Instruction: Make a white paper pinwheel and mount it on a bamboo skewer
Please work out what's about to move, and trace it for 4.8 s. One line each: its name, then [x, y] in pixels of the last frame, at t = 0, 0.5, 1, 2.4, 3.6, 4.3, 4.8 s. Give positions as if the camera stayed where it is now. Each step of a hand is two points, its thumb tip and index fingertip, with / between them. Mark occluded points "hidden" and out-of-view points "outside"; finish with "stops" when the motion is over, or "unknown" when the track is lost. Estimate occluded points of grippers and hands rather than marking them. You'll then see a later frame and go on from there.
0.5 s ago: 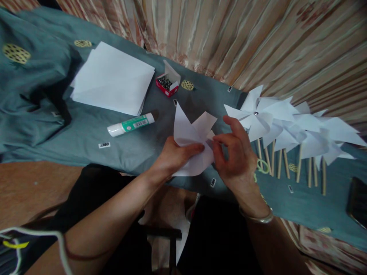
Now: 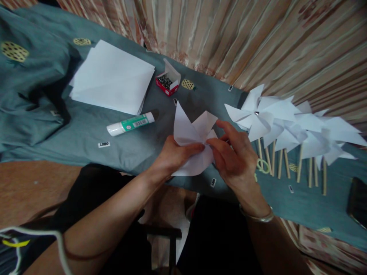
white paper pinwheel: [198, 142] [198, 142] [197, 142] [190, 137] [189, 140] [189, 131] [190, 136]
bamboo skewer: hidden hidden [160, 192] [155, 190] hidden [159, 189] [150, 201]
left hand: [205, 146]/[202, 139] [204, 146]/[201, 139] [208, 144]/[202, 135] [197, 139]/[188, 132] [196, 140]/[188, 135] [197, 134]/[186, 126] [197, 141]/[187, 128]
right hand: [217, 144]/[205, 142] [215, 145]/[203, 141] [212, 144]/[202, 140] [227, 155]/[219, 148] [218, 160]/[211, 158] [227, 158]/[221, 159] [226, 160]/[218, 154]

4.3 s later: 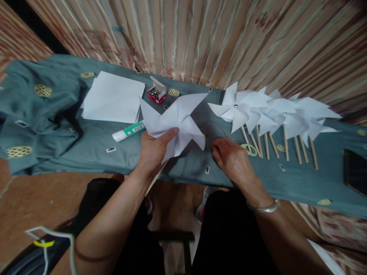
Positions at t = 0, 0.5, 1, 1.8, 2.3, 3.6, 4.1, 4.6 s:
white paper pinwheel: [175, 127] [175, 130] [173, 132] [161, 130] stops
bamboo skewer: [158, 175] [151, 184] [152, 182] [154, 178] stops
small metal thumbtack: hidden hidden hidden [203, 148] [203, 148] [200, 141] [203, 139] [205, 137]
left hand: [181, 127]/[173, 124] [181, 132]/[173, 124] [178, 135]/[172, 129] [164, 132]/[160, 125] [165, 132]/[159, 124] [164, 131]/[159, 129] stops
right hand: [215, 147]/[211, 149] [215, 149]/[208, 146] [210, 149]/[207, 148] [211, 146]/[205, 142] [204, 149]/[200, 149] [201, 143]/[199, 143] [203, 140]/[204, 138] [206, 139]/[203, 137]

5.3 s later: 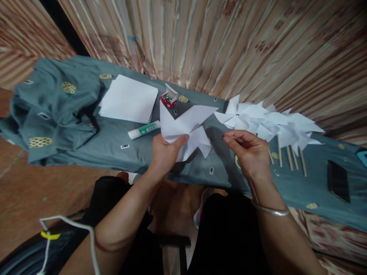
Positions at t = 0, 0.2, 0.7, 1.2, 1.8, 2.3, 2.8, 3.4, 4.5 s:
white paper pinwheel: [186, 133] [194, 135] [199, 136] [197, 137] [197, 138] [197, 138] [198, 139] [194, 139] [196, 143]
small metal thumbtack: [224, 136] [208, 145] [204, 143] [203, 144] [203, 144] [203, 145] [204, 145] [200, 144] [202, 147]
left hand: [190, 136]/[185, 133] [195, 138]/[193, 137] [203, 141]/[200, 138] [204, 143]/[201, 140] [202, 145]/[199, 147] [202, 146]/[199, 147] [203, 148]/[201, 146] [202, 146]/[197, 141] [202, 146]/[198, 141]
right hand: [222, 139]/[223, 136] [212, 148]/[207, 147] [208, 145]/[204, 147] [205, 146]/[205, 146] [204, 147]/[204, 145] [204, 148]/[204, 146] [204, 148]/[205, 146] [202, 145]/[211, 131] [202, 146]/[208, 130]

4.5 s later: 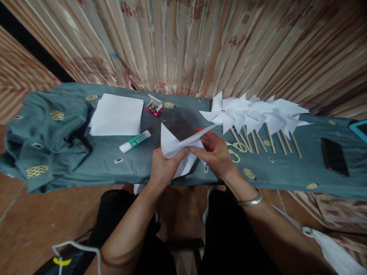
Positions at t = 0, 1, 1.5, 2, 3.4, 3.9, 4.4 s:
white paper pinwheel: [183, 147] [184, 147] [185, 147] [186, 148] [188, 149] [211, 137] [198, 156]
bamboo skewer: hidden hidden hidden hidden hidden [174, 154] [153, 169]
small metal thumbtack: [189, 149] [188, 148] [188, 148] [188, 149] [191, 150] [213, 140] [203, 154]
left hand: [189, 149]/[185, 144] [188, 149]/[184, 145] [187, 149]/[184, 145] [187, 150]/[184, 146] [193, 154]/[187, 147] [179, 155]/[179, 148] [182, 152]/[183, 152]
right hand: [189, 149]/[193, 132] [187, 148]/[192, 139] [187, 148]/[193, 141] [188, 149]/[193, 142] [191, 150]/[194, 143] [212, 141]/[212, 133] [204, 155]/[205, 147]

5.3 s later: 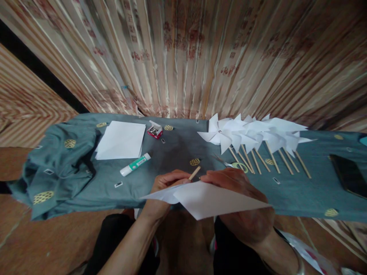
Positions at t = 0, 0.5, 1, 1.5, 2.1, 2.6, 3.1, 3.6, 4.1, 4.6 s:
left hand: [193, 181]/[192, 180] [196, 188]/[195, 184] [192, 188]/[196, 185] [193, 188]/[194, 183] [192, 187]/[192, 184] [192, 186]/[191, 186] [194, 181]/[191, 181] [192, 172]/[196, 174] [199, 187]/[201, 187] [198, 191]/[199, 186]

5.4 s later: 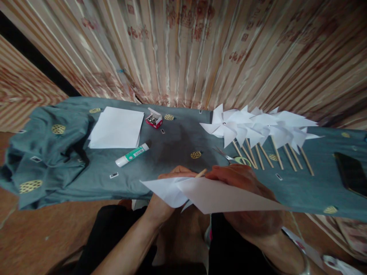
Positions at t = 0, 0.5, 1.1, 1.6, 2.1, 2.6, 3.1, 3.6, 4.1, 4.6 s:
white paper pinwheel: [201, 192] [200, 194] [196, 190] [192, 193] [193, 188] [196, 189] [197, 189] [191, 170] [190, 171] [189, 177]
bamboo skewer: [199, 176] [198, 176] [192, 175] [183, 168] [191, 169] [194, 169] [196, 170] [191, 189] [185, 209] [179, 229]
small metal thumbtack: hidden hidden hidden hidden hidden hidden hidden [195, 169] [193, 171] [191, 176]
left hand: [200, 184]/[199, 178] [202, 185]/[199, 179] [197, 185]/[197, 177] [188, 170]/[191, 169] [194, 180]/[191, 174] [193, 182]/[193, 177] [195, 184]/[196, 180] unknown
right hand: [212, 184]/[206, 177] [210, 187]/[205, 179] [210, 182]/[203, 177] [209, 188]/[201, 179] [215, 179]/[208, 167] [208, 183]/[208, 167] [208, 180]/[203, 174] [196, 169]/[197, 158] [193, 173]/[193, 161] [192, 178]/[188, 166]

